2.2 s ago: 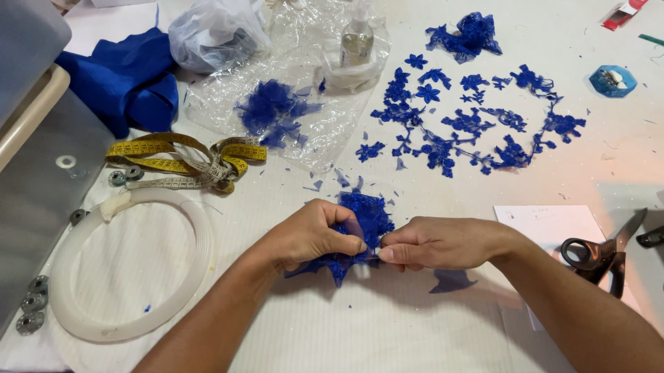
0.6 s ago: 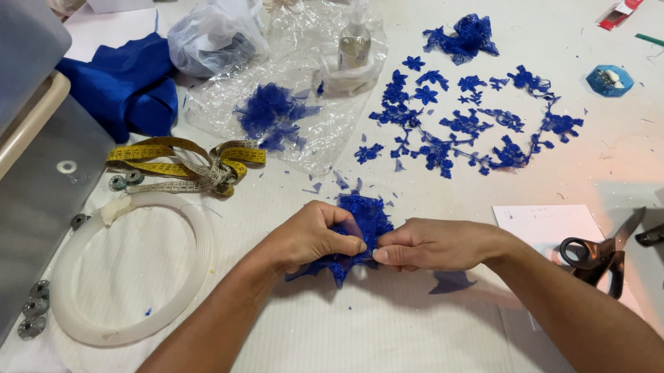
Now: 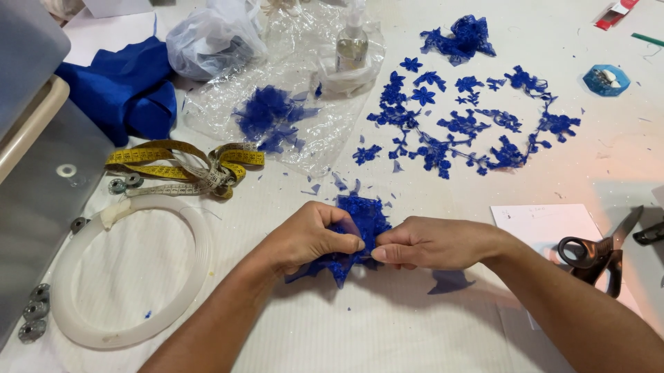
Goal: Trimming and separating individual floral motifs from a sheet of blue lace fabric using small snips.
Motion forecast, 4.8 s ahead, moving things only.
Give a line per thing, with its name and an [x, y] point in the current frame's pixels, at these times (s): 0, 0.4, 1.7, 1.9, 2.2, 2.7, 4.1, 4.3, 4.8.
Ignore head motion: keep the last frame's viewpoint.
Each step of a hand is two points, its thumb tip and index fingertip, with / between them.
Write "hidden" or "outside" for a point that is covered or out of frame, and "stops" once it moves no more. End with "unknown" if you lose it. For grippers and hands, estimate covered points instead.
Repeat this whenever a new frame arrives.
small metal thread snips: [370, 254] [374, 240] [370, 234] [375, 239] [384, 250] [384, 248] [384, 256] [384, 256] [380, 233]
left hand: [358, 247]/[359, 242] [361, 233]/[358, 230] [361, 222]/[355, 224] [363, 220]/[358, 223] [360, 215]/[357, 217] [365, 217]/[362, 218] [365, 219]/[363, 220] [365, 216]/[363, 217] [355, 208]/[351, 211]
right hand: [372, 250]/[397, 273] [376, 234]/[397, 262] [373, 227]/[393, 256] [380, 231]/[401, 258] [389, 247]/[405, 267] [390, 243]/[391, 255] [389, 251]/[400, 266] [389, 252]/[402, 266] [393, 224]/[383, 248]

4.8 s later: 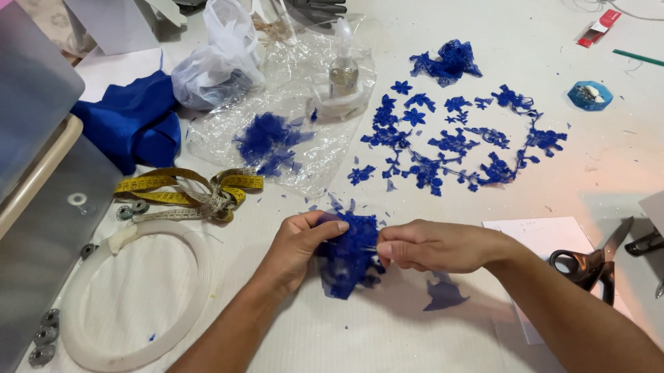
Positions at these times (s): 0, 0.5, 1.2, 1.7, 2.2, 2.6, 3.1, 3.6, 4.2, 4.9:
small metal thread snips: [372, 250] [380, 224] [360, 223] [359, 224] [360, 224] [358, 223] [359, 223] stops
left hand: [349, 226]/[345, 229] [340, 215]/[332, 215] [342, 217]/[337, 216] [342, 218]/[338, 215] [343, 217]/[340, 214] [342, 217]/[338, 216] [342, 217]/[339, 214] [342, 218]/[338, 214] [344, 219]/[336, 220] [345, 223]/[338, 221]
right hand: [384, 240]/[377, 264] [386, 222]/[394, 246] [367, 224]/[366, 251] [365, 225]/[367, 252] [367, 224]/[367, 251] [365, 224]/[366, 253] [364, 226]/[366, 253] [364, 225]/[366, 252] [367, 224]/[373, 252] [367, 226]/[380, 251]

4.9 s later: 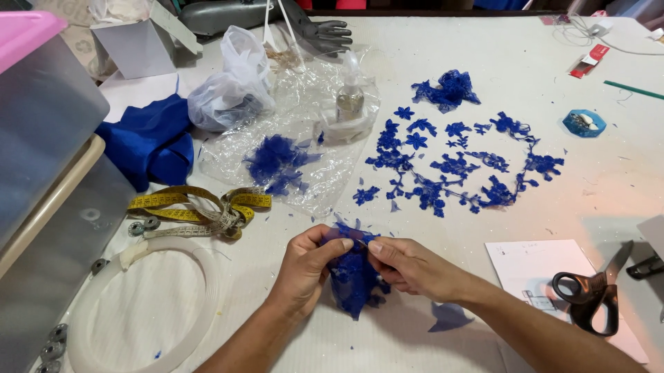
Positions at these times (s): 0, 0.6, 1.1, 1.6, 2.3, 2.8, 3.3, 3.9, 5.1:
left hand: [349, 242]/[343, 239] [353, 248]/[350, 240] [354, 247]/[346, 244] [357, 252]/[354, 247] [360, 253]/[355, 247] [361, 252]/[363, 245] [362, 254]/[357, 252] [361, 253]/[358, 253] [352, 242]/[359, 236]

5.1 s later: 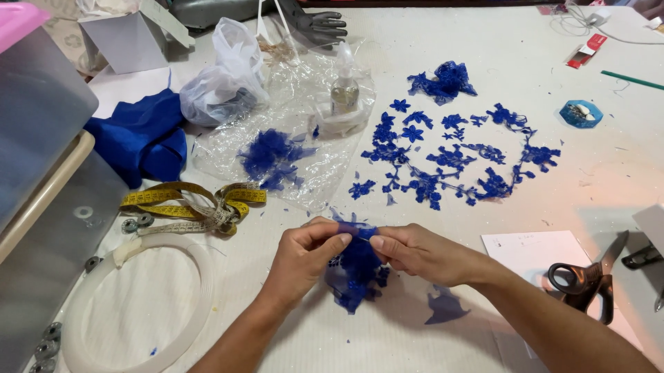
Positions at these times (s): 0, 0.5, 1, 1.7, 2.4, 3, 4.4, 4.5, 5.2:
left hand: [347, 237]/[355, 230] [346, 236]/[348, 225] [348, 237]/[342, 218] stops
right hand: [375, 241]/[386, 263] [374, 254]/[389, 268] [362, 249]/[374, 265] [362, 245]/[375, 263] [363, 244]/[370, 264] [363, 243]/[371, 264] [363, 239]/[375, 261] stops

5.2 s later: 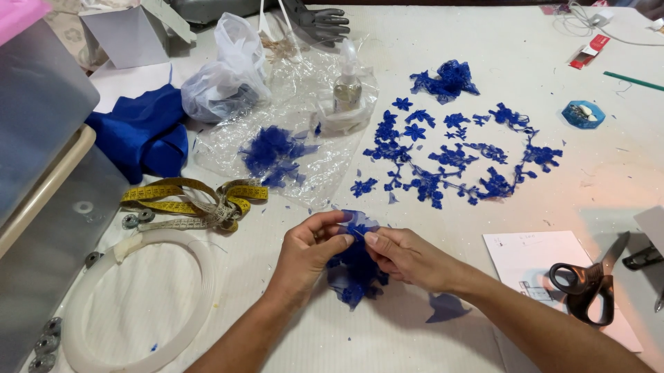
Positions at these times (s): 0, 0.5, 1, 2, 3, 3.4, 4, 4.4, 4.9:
small metal thread snips: [363, 235] [361, 241] [361, 242] [361, 245] [360, 254] [359, 259] [371, 231] [363, 237] [362, 239]
left hand: [350, 238]/[349, 215] [348, 238]/[351, 216] [348, 239]/[353, 218] [350, 250]/[356, 220] [349, 261]/[362, 231] [350, 266]/[364, 236] [362, 252]/[359, 241] [352, 236]/[351, 231] [351, 235]/[352, 234]
right hand: [367, 238]/[380, 259] [367, 242]/[379, 265] [367, 244]/[379, 267] [367, 239]/[378, 269] [364, 249]/[380, 276] [364, 253]/[380, 279] [378, 225]/[380, 257] [369, 238]/[378, 264] [366, 241]/[375, 267]

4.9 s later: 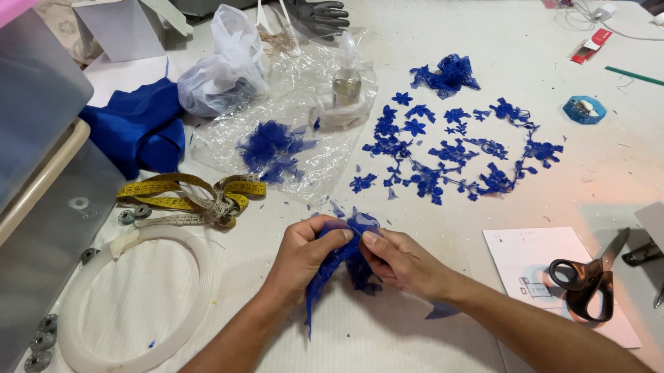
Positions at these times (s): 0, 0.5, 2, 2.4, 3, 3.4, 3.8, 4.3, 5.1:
small metal thread snips: [361, 235] [360, 235] [360, 235] [361, 235] [360, 235] [361, 234] [361, 235] [363, 233] [383, 207]
left hand: [350, 232]/[352, 230] [350, 232]/[350, 229] [350, 233]/[351, 230] [351, 236]/[354, 233] [356, 241]/[358, 235] [356, 244]/[358, 237] [355, 243]/[358, 237] [357, 244]/[359, 237] [335, 220]/[333, 217]
right hand: [366, 237]/[374, 263] [366, 237]/[371, 262] [366, 236]/[373, 262] [366, 236]/[375, 261] [366, 229]/[376, 265] [367, 227]/[378, 263] [367, 227]/[379, 267] [372, 227]/[376, 264] [371, 226]/[367, 217]

